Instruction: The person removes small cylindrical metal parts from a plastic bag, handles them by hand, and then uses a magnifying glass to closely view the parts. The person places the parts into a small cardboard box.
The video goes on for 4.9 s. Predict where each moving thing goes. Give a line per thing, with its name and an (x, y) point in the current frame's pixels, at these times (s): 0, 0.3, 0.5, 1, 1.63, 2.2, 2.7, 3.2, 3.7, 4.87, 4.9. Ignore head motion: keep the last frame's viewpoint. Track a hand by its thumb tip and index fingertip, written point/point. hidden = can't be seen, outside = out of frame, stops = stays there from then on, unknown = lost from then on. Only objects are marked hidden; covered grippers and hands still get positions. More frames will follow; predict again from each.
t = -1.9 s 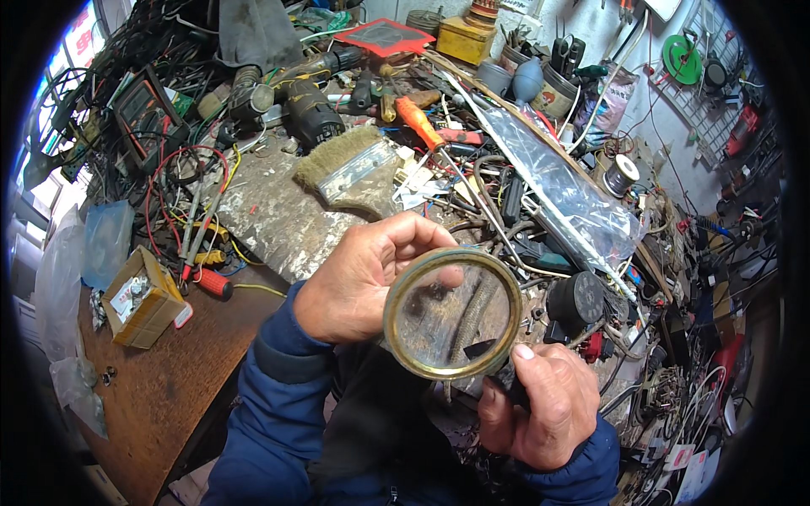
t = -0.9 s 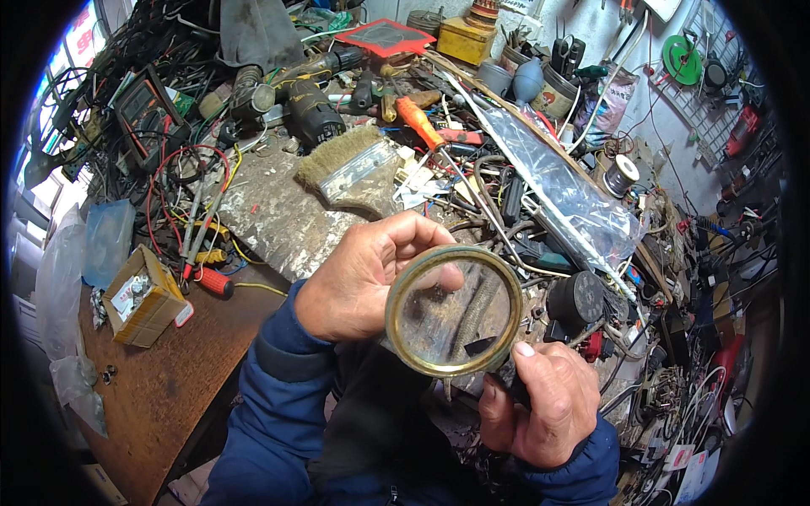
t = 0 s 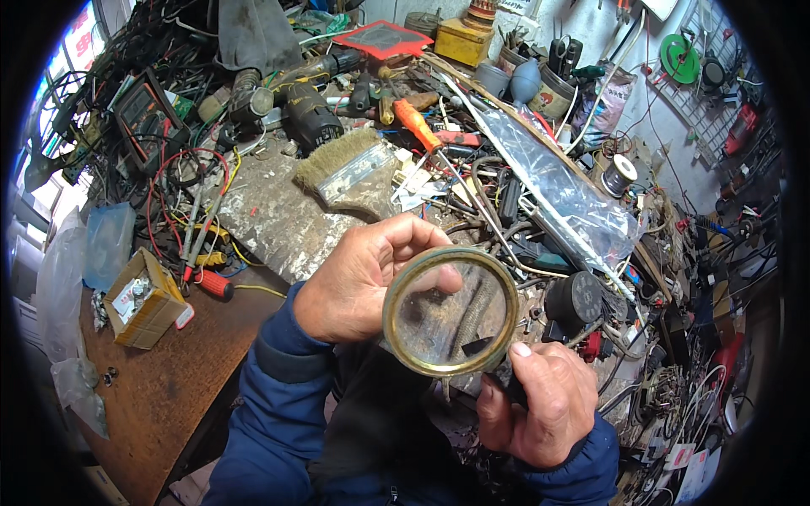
brass-rimmed magnifying glass: (451, 311) (450, 312) (449, 312) (448, 311) (450, 310) (451, 309) (452, 310) (498, 254) (502, 234) (491, 234) (490, 233)
left hand: (452, 279)/(451, 258) (453, 278)/(451, 259) (455, 278)/(451, 258) (455, 278)/(449, 258) (454, 279)/(449, 258) (453, 278)/(448, 255) (455, 284)/(450, 256) (451, 288)/(452, 240) (442, 274)/(447, 230) (425, 232)/(445, 226) (424, 232)/(445, 227)
right hand: (489, 378)/(521, 344) (486, 377)/(521, 345) (486, 376)/(519, 346) (485, 374)/(518, 342) (484, 373)/(518, 342) (484, 375)/(522, 341) (486, 374)/(522, 341) (518, 325)/(549, 293) (520, 283)/(535, 266) (492, 285)/(515, 284) (491, 285)/(514, 284)

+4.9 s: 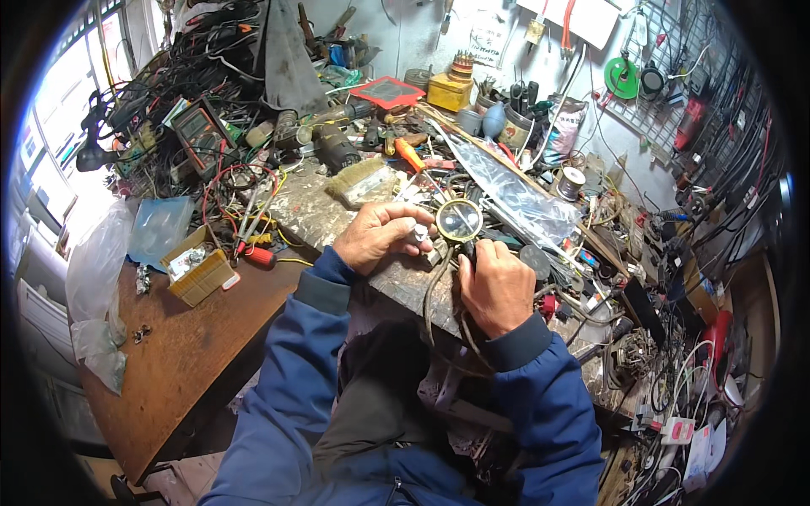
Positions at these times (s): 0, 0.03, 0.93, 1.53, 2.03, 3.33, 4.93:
brass-rimmed magnifying glass: (459, 223) (459, 222) (460, 217) (427, 240) (429, 246) stops
left hand: (414, 220)/(429, 220) (413, 220)/(428, 220) (428, 243)/(438, 220) (434, 249)/(441, 222) (427, 238)/(434, 222) stops
right hand: (463, 260)/(480, 259) (463, 260)/(479, 258) (479, 253)/(489, 238) (454, 282)/(464, 258) (457, 289)/(465, 262) stops

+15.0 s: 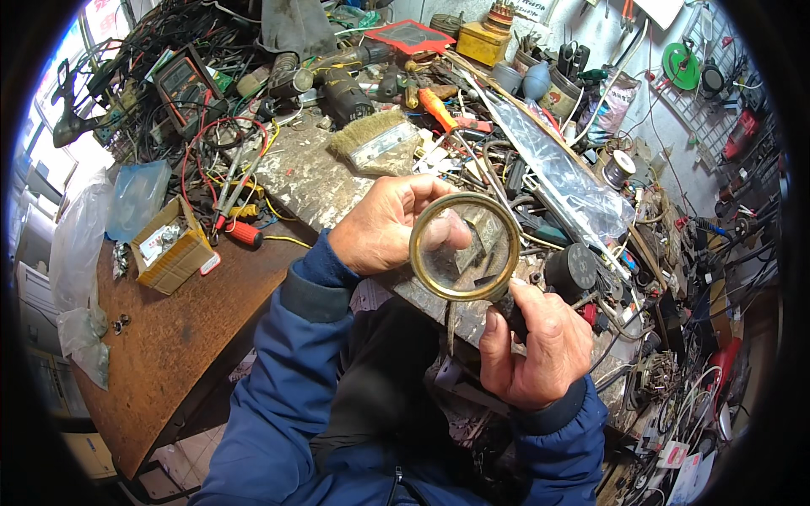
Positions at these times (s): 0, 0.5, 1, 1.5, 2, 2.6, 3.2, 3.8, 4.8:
brass-rimmed magnifying glass: (464, 247) (466, 247) (466, 247) (465, 248) (466, 248) (464, 248) (463, 248) (464, 248) (507, 219)
left hand: (461, 225)/(463, 210) (463, 226)/(464, 208) (463, 226)/(465, 210) (464, 225)/(465, 211) (462, 225)/(464, 209) (462, 227)/(465, 211) (463, 225)/(465, 210) (462, 232)/(464, 212) (436, 194)/(440, 192)
right hand: (493, 308)/(519, 277) (494, 309)/(520, 277) (493, 308)/(520, 276) (493, 309)/(519, 277) (494, 309)/(518, 276) (494, 309)/(518, 276) (494, 310)/(518, 276) (492, 311)/(517, 277) (531, 255)/(540, 239)

